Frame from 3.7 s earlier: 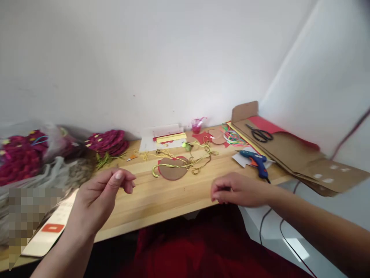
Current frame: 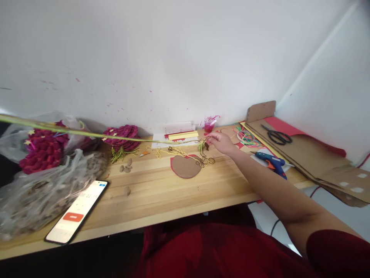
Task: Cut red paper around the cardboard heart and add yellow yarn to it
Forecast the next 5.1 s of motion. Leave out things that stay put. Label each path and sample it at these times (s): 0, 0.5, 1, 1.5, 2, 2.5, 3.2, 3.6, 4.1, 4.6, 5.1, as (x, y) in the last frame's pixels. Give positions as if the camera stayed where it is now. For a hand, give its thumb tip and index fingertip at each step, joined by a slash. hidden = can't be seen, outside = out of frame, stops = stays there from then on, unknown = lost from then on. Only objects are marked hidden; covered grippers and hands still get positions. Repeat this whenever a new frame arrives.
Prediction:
black scissors: (277, 136) (277, 136) (277, 136) (277, 136) (277, 136) (277, 136) (277, 136) (277, 136) (277, 136) (277, 136) (269, 142)
long yellow yarn strands: (156, 141) (158, 125) (156, 170) (165, 181) (168, 184) (174, 184) (177, 181) (172, 175) (180, 169) (190, 166) (191, 163)
right hand: (209, 138)/(204, 138) (223, 137)/(220, 138) (185, 98)/(168, 94) (163, 155)/(161, 159) (171, 162)/(170, 165) (175, 163)/(174, 167) (181, 155)/(180, 162) (176, 168)/(178, 177) (182, 163)/(187, 174) (187, 151)/(192, 160) (253, 131)/(260, 134)

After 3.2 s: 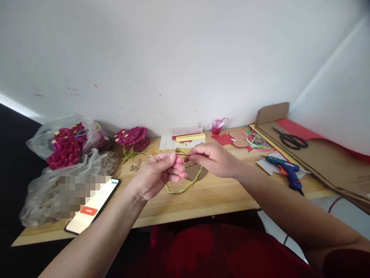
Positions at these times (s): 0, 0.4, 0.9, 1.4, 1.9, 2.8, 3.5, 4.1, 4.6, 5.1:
black scissors: (291, 140) (291, 140) (291, 140) (291, 140) (276, 149) (257, 161) (217, 206) (216, 208) (214, 206) (213, 198)
long yellow yarn strands: (185, 182) (180, 176) (188, 171) (196, 169) (197, 166) (191, 167) (194, 171) stops
left hand: (179, 156)/(180, 163) (167, 136)/(172, 142) (188, 165)/(190, 168) (195, 185)/(196, 190) (182, 168)/(183, 173) (185, 174)/(188, 179) (190, 186)/(192, 190) (193, 189)/(194, 193) (197, 188)/(199, 192) (186, 177)/(187, 179)
right hand: (188, 157)/(187, 163) (184, 170)/(185, 178) (190, 165)/(194, 176) (194, 154)/(199, 162) (263, 134)/(271, 138) (248, 161)/(257, 168) (212, 218)/(226, 209) (209, 219)/(228, 212) (207, 218)/(226, 210) (210, 209)/(226, 203)

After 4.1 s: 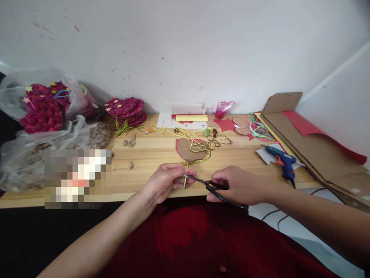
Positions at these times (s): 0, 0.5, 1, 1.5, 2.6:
black scissors: (216, 190) (214, 187) (212, 180) (240, 160) (250, 160)
long yellow yarn strands: (195, 153) (197, 152) (196, 151) (183, 146) (194, 145)
left hand: (192, 169)/(191, 173) (196, 169)/(197, 173) (185, 157)/(186, 160) (155, 141)/(156, 147) (161, 152)/(159, 158)
right hand: (206, 199)/(225, 194) (204, 198)/(223, 192) (207, 190)/(222, 186) (240, 163)/(248, 166) (197, 148)/(195, 157)

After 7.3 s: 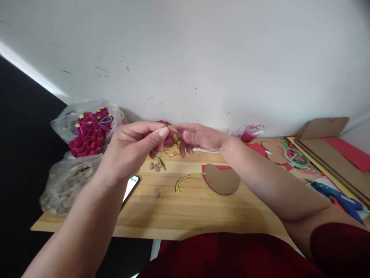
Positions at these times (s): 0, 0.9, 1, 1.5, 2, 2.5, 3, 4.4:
long yellow yarn strands: (173, 139) (181, 139) (180, 136) (179, 145) (181, 148) (191, 144) (181, 143) (181, 143)
short yellow yarn piece: (187, 178) (187, 178) (187, 178) (187, 178) (187, 178) (187, 178) (198, 173) (225, 166)
left hand: (170, 130)/(171, 133) (172, 147)/(170, 152) (172, 147)/(171, 152) (171, 150)/(169, 147) (169, 154)/(167, 147) (183, 147)/(187, 143) (184, 174)/(183, 173) (230, 164)/(225, 167)
right hand: (176, 138)/(166, 137) (189, 128)/(187, 130) (186, 126)/(183, 125) (195, 146)/(192, 143) (207, 145)/(203, 140) (215, 150)/(212, 146) (221, 164)/(217, 165) (228, 159)/(230, 169)

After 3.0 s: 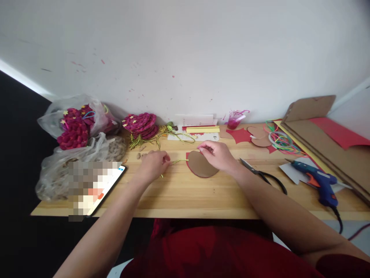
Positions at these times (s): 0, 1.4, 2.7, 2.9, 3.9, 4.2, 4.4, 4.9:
short yellow yarn piece: (180, 159) (203, 150) (206, 141) (206, 141) (208, 143) (202, 142) (203, 142) (207, 141)
left hand: (168, 161)/(168, 161) (206, 147)/(205, 151) (205, 145)/(203, 148) (205, 147)/(203, 149) (204, 144)/(202, 148) (203, 142)/(201, 146) (204, 144)/(202, 147) (205, 146)/(204, 149)
right hand: (202, 149)/(198, 150) (207, 143)/(210, 153) (205, 143)/(205, 145) (206, 142)/(206, 144) (221, 142)/(223, 139) (214, 139)/(212, 142) (204, 146)/(203, 147) (206, 144)/(207, 146)

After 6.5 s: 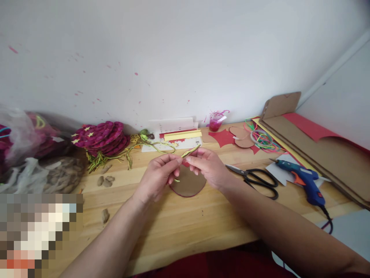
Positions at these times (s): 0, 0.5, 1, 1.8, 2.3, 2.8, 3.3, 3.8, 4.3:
short yellow yarn piece: (187, 154) (185, 155) (188, 154) (187, 154) (184, 156) (175, 162) (183, 162) (174, 155) (187, 170)
left hand: (184, 158)/(182, 164) (184, 159)/(182, 163) (183, 158)/(182, 163) (186, 159)/(184, 164) (184, 157)/(182, 162) (180, 153)/(182, 158) (186, 159)/(185, 166) (176, 153)/(175, 157) (195, 169)/(195, 173)
right hand: (184, 158)/(187, 159) (184, 158)/(187, 160) (187, 158)/(189, 157) (199, 144)/(199, 147) (198, 142)/(201, 147) (230, 118)/(232, 126) (190, 150)/(196, 163) (199, 144)/(195, 147) (190, 156)/(188, 155)

